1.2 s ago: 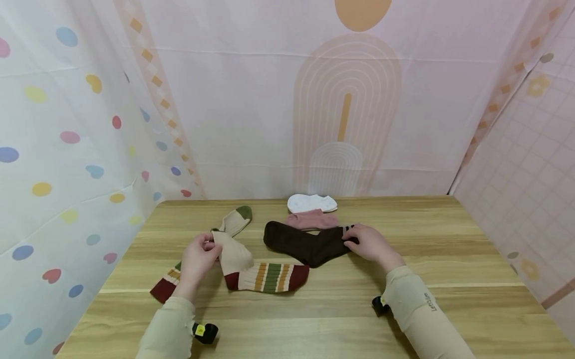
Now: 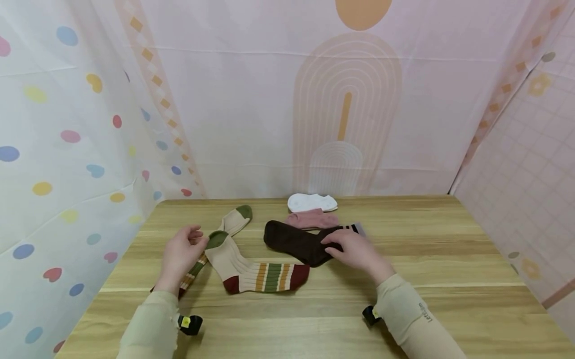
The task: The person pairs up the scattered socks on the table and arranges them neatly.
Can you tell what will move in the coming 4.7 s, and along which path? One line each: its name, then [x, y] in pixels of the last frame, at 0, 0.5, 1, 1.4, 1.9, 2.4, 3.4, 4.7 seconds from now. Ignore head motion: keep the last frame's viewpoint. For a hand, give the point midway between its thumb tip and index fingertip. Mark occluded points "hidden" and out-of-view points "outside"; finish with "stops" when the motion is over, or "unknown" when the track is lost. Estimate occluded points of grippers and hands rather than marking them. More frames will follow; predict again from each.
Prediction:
beige striped sock with green toe: [250, 277] [250, 277] [250, 277] [250, 276] [250, 275] [251, 275] [253, 275] [297, 266]
left hand: [192, 231] [200, 229] [202, 229] [203, 229] [203, 234] [203, 239] [197, 237] [229, 241]
right hand: [311, 245] [297, 254] [287, 263] [285, 266] [284, 269] [286, 273] [289, 265] [331, 241]

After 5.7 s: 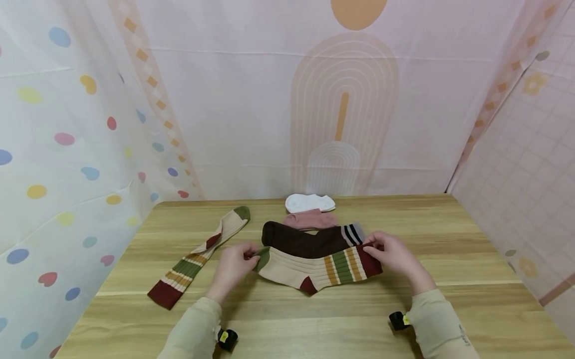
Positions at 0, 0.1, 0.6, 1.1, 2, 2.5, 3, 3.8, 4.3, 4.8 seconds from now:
beige striped sock with green toe: [200, 255] [200, 255] [200, 255] [200, 255] [200, 255] [200, 255] [200, 255] [200, 255] [200, 255] [216, 240]
left hand: [248, 254] [247, 256] [244, 256] [244, 257] [239, 256] [226, 254] [215, 249] [202, 243] [202, 237] [205, 236]
right hand: [350, 246] [350, 247] [347, 249] [346, 247] [347, 246] [346, 243] [339, 247] [331, 251] [322, 251] [308, 253]

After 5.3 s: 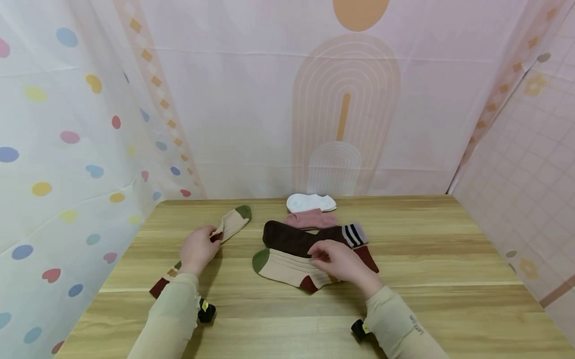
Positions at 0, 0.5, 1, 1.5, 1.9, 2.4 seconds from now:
beige striped sock with green toe: [217, 237] [218, 237] [213, 241] [212, 237] [215, 232] [221, 225]
left hand: [206, 235] [203, 233] [197, 227] [196, 220] [201, 213] [211, 205]

